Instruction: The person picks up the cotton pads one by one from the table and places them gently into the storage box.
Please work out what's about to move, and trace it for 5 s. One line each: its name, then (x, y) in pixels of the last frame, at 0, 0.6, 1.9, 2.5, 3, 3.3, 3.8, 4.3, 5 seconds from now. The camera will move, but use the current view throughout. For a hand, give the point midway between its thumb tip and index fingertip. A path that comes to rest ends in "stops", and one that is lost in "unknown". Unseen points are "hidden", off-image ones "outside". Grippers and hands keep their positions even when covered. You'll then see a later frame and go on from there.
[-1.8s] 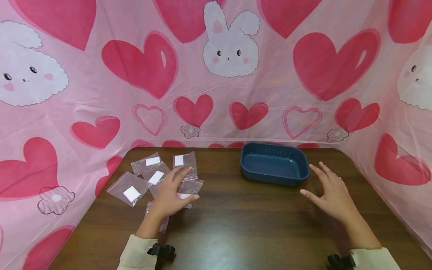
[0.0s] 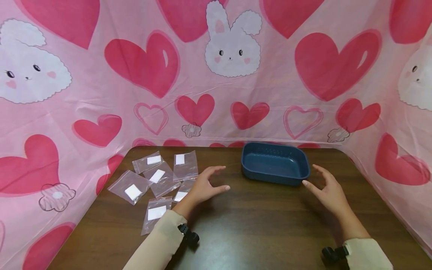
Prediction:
dark blue plastic storage box: (275, 164) (275, 164) (275, 164) (275, 163) (275, 163) (274, 164) (272, 164) (269, 167) (267, 170)
left hand: (228, 178) (233, 172) (243, 160) (243, 161) (246, 164) (245, 165) (242, 167) (238, 171) (235, 174)

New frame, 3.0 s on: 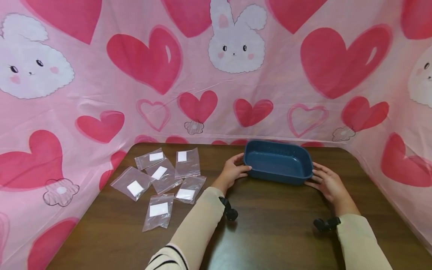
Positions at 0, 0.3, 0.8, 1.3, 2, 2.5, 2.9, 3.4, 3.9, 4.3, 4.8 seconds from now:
dark blue plastic storage box: (278, 161) (278, 163) (275, 163) (272, 166) (270, 169) (267, 172) (264, 174) (263, 177) (261, 179) (260, 180) (261, 183)
left hand: (248, 162) (248, 163) (244, 165) (241, 169) (237, 173) (233, 176) (231, 179) (229, 183) (227, 185) (226, 187) (227, 190)
right hand: (313, 167) (313, 168) (312, 169) (310, 171) (309, 174) (306, 177) (303, 179) (302, 182) (301, 184) stops

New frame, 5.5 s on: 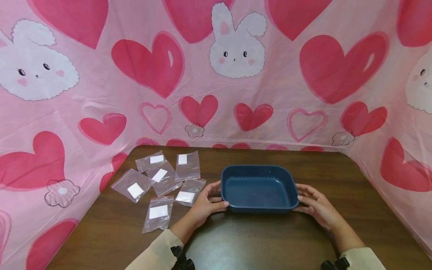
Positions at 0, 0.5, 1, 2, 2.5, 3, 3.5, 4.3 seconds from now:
left hand: (225, 195) (225, 194) (225, 193) (221, 191) (213, 185) (206, 183) (196, 184) (181, 187)

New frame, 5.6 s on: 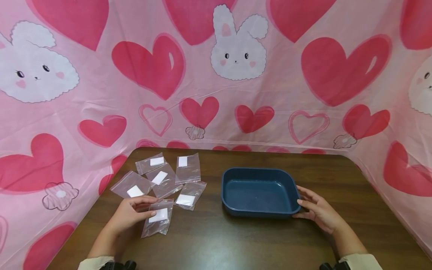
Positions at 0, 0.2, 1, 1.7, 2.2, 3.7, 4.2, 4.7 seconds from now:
cotton pad in clear zip bag: (158, 218) (158, 218) (158, 218) (159, 215) (159, 212) (175, 202) (181, 198) (187, 194)
left hand: (154, 208) (153, 211) (159, 221) (158, 220) (157, 216) (174, 204) (180, 200) (187, 196)

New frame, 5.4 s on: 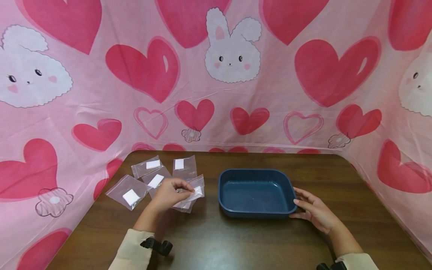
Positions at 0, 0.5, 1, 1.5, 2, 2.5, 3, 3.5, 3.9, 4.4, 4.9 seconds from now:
cotton pad in clear zip bag: (192, 192) (200, 190) (208, 188) (216, 187) (223, 186) (232, 186) (240, 185) (246, 184) (251, 184) (255, 184) (249, 198)
left hand: (192, 194) (200, 192) (209, 192) (217, 189) (225, 189) (233, 189) (242, 189) (248, 186) (254, 185) (257, 186) (254, 190)

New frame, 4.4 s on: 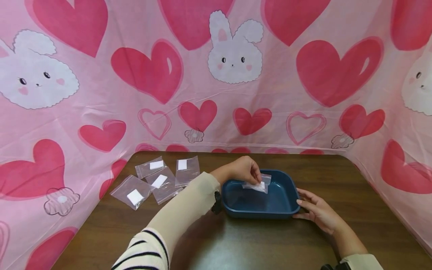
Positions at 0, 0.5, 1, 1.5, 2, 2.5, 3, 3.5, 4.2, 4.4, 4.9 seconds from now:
cotton pad in clear zip bag: (257, 184) (251, 198) stops
left hand: (260, 185) (257, 190) (256, 186) (251, 178) (240, 177) (227, 176) (217, 179) (207, 183) (196, 192) (192, 193) (188, 197)

